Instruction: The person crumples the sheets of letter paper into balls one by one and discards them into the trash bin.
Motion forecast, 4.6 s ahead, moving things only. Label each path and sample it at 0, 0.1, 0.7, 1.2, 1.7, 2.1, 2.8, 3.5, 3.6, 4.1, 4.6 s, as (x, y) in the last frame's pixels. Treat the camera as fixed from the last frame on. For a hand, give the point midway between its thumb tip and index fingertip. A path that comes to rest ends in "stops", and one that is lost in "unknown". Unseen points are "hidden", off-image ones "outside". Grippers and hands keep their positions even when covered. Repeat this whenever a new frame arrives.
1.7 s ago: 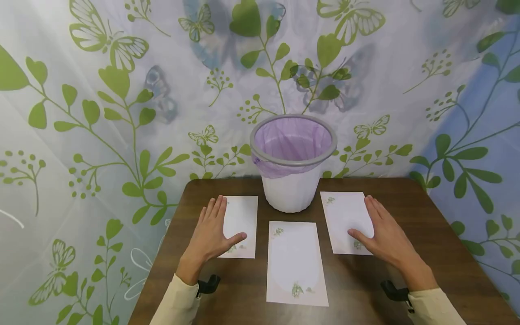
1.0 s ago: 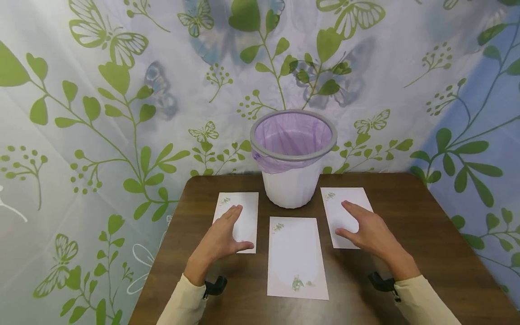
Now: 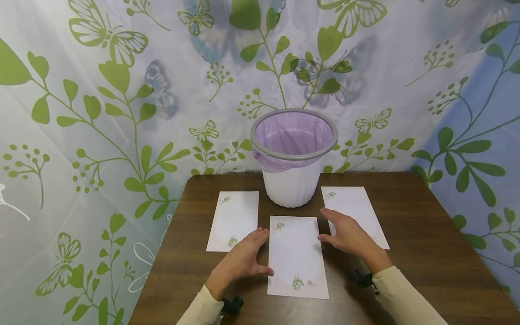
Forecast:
white letter paper with green floral print: (297, 255) (297, 255) (297, 255) (296, 256) (297, 257) (300, 254) (298, 242) (293, 237) (294, 237) (292, 228) (288, 223)
left hand: (274, 253) (277, 256) (284, 270) (283, 270) (279, 264) (279, 256) (276, 250) (264, 243) (262, 241) (257, 235) (257, 224)
right hand: (325, 224) (323, 225) (312, 226) (311, 231) (314, 231) (320, 228) (323, 223) (327, 223) (327, 219) (332, 215) (326, 218)

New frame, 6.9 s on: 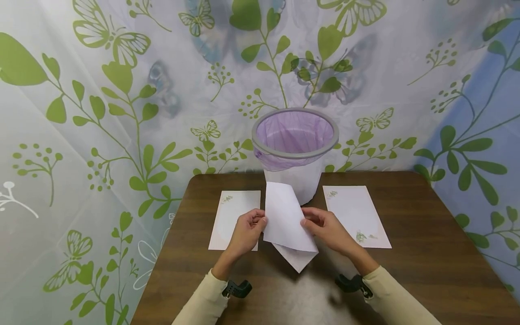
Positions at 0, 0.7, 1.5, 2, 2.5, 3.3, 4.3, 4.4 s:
white letter paper with green floral print: (288, 225) (293, 235) (292, 240) (294, 242) (289, 241) stops
left hand: (272, 220) (273, 222) (279, 230) (282, 235) (278, 232) (280, 229) (285, 233) (284, 232)
right hand: (304, 217) (307, 219) (307, 216) (303, 230) (304, 224) (295, 237) stops

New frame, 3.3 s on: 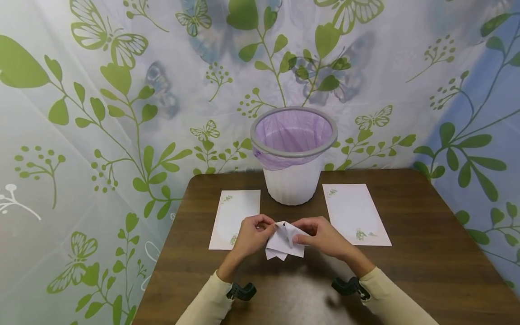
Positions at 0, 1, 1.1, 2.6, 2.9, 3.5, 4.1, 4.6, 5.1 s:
white letter paper with green floral print: (284, 240) (288, 238) (288, 238) (288, 231) (286, 225) (292, 232) (290, 233) stops
left hand: (280, 228) (284, 231) (284, 231) (292, 232) stops
right hand: (295, 235) (296, 236) (297, 235) (296, 226) stops

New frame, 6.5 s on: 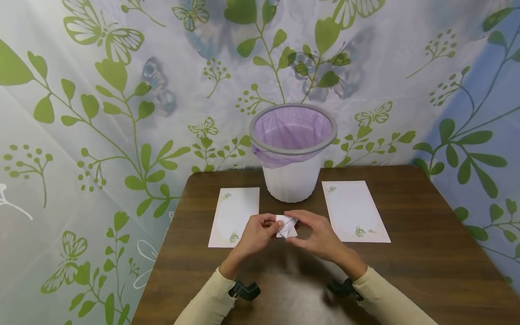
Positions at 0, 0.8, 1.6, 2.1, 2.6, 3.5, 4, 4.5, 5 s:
right hand: (289, 229) (299, 222) (293, 219) (296, 223) (298, 223) (293, 223) (295, 222) (290, 221) (294, 226)

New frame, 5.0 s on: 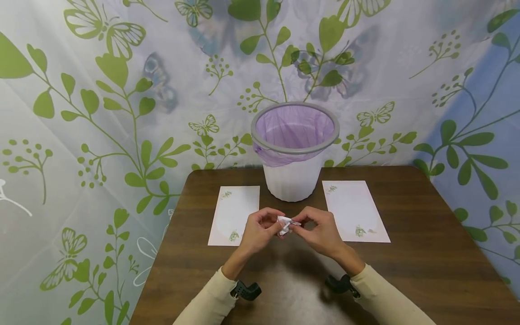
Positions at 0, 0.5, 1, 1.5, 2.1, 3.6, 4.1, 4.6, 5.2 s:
white letter paper with green floral print: (285, 225) (291, 223) (289, 224) (287, 221) (287, 220) (285, 208) (286, 181) (288, 150) (289, 130)
left hand: (289, 222) (294, 225) (293, 226) (287, 220) (291, 223) (288, 209) (288, 182) (291, 150) (291, 129)
right hand: (296, 225) (303, 223) (300, 223) (294, 222) (295, 221) (297, 210) (298, 184) (302, 150) (303, 131)

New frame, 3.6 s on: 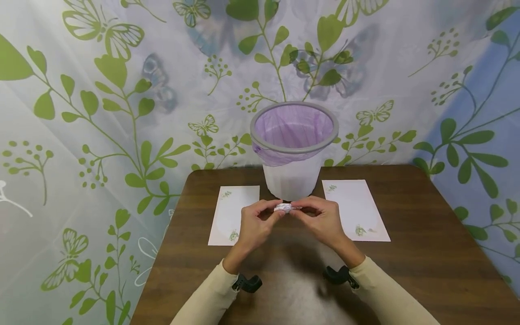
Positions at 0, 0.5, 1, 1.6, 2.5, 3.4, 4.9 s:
white letter paper with green floral print: (284, 208) (285, 181) (287, 150) (288, 129) hidden hidden hidden
left hand: (287, 208) (287, 182) (290, 149) (289, 128) (287, 132) (298, 160) (345, 231)
right hand: (296, 210) (297, 183) (301, 150) (301, 131) (311, 131) (351, 137) (367, 183)

